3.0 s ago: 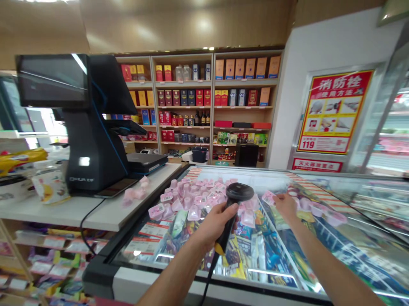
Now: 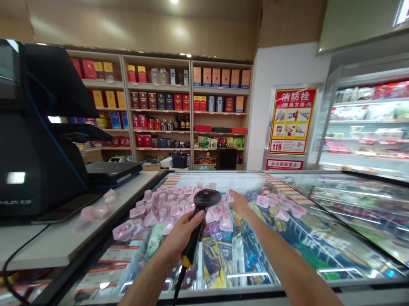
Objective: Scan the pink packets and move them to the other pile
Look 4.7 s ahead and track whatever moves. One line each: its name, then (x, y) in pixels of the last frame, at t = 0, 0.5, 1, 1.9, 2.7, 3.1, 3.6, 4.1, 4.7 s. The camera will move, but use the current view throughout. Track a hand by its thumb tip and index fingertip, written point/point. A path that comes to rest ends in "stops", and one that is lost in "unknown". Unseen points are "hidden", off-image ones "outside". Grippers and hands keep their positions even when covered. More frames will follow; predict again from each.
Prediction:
black handheld barcode scanner: (201, 214) (208, 217) (211, 215) (200, 219) (208, 219) (201, 215) (196, 217) (205, 220) (201, 221)
small pink packet: (229, 198) (240, 194) (254, 199) (261, 204) hidden hidden hidden hidden hidden
small pink packet: (226, 224) (226, 224) (226, 224) (226, 222) (247, 193) (249, 198) (258, 205) hidden hidden
small pink packet: hidden hidden hidden hidden hidden (227, 214) (227, 214) (240, 197) (246, 203)
left hand: (205, 210)/(205, 221) (213, 215)/(213, 226) (215, 212)/(215, 223) (204, 216)/(205, 227) (211, 216)/(212, 227) (205, 213)/(205, 223) (199, 215)/(201, 224) (208, 218)/(208, 229) (204, 216)/(205, 227)
right hand: (233, 203)/(229, 191) (242, 199)/(242, 191) (256, 204)/(257, 197) (226, 221)/(226, 215) (253, 192)/(251, 195) (250, 198)/(252, 195) (230, 220)/(230, 206) (241, 203)/(242, 193) (249, 206)/(250, 199)

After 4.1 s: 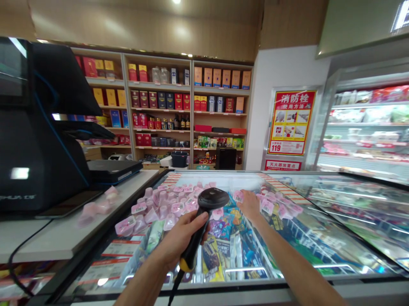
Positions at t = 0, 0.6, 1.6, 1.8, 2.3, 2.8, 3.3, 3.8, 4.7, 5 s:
black handheld barcode scanner: (205, 215) (201, 216) (189, 212) (189, 211) (192, 213) (214, 232) (195, 224) (184, 228) (191, 229) (184, 230)
small pink packet: (238, 196) (244, 201) (257, 204) (257, 204) hidden hidden hidden hidden hidden hidden
small pink packet: hidden hidden hidden (226, 199) (235, 190) (235, 196) (247, 201) (249, 206) stops
left hand: (208, 213)/(208, 223) (204, 211)/(205, 222) (194, 211)/(194, 220) (194, 211)/(195, 220) (197, 214)/(198, 223) (219, 232)/(218, 241) (199, 222)/(201, 231) (188, 226)/(188, 234) (194, 227)/(196, 234) (185, 226)/(190, 233)
right hand: (240, 201)/(240, 191) (247, 205)/(248, 197) (225, 202)/(222, 194) (226, 201)/(227, 194) (241, 188)/(237, 189) (239, 193)/(238, 195) (245, 200)/(246, 194) (221, 200)/(220, 196) (226, 207)/(221, 195) (222, 209)/(221, 202)

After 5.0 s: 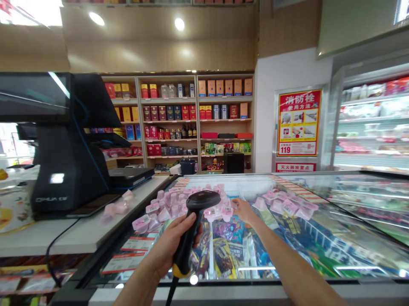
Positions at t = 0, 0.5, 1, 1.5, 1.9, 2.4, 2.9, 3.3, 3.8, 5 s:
black handheld barcode scanner: (196, 218) (211, 220) (209, 213) (210, 216) (219, 217) (195, 214) (192, 219) (194, 221) (207, 221) (190, 217)
small pink packet: (233, 205) (239, 198) hidden hidden hidden hidden hidden hidden hidden hidden
small pink packet: (227, 212) (227, 212) (227, 212) (243, 200) (246, 199) (253, 201) (259, 201) (259, 201) hidden hidden
small pink packet: hidden hidden hidden hidden hidden hidden hidden (225, 205) (236, 197) (252, 205)
left hand: (196, 214)/(201, 222) (213, 215)/(217, 225) (213, 207)/(215, 217) (214, 212)/(216, 223) (223, 215)/(224, 225) (200, 211)/(201, 220) (196, 216)/(197, 225) (197, 217)/(201, 227) (211, 218)/(213, 227) (195, 213)/(195, 223)
right hand: (232, 209)/(231, 202) (241, 203)/(242, 196) (243, 204)/(245, 192) (244, 204)/(244, 193) (247, 203)/(247, 192) (253, 204)/(256, 198) (229, 207)/(226, 195) (229, 203)/(226, 198) (242, 193)/(237, 191) (219, 201)/(219, 194)

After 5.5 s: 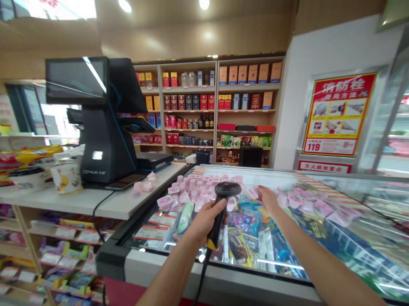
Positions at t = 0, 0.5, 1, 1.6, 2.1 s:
black handheld barcode scanner: (222, 204) (232, 204) (220, 201) (206, 204) (210, 207)
small pink packet: (254, 193) (257, 190) (269, 193) hidden hidden
left hand: (226, 200)/(226, 210) (235, 201)/(236, 210) (225, 200)/(226, 209) (211, 202)/(212, 212) (214, 205)/(217, 213)
right hand: (258, 189)/(256, 186) (262, 188)/(259, 185) (268, 195)/(268, 191) (267, 190)/(268, 184) (230, 207)/(230, 194)

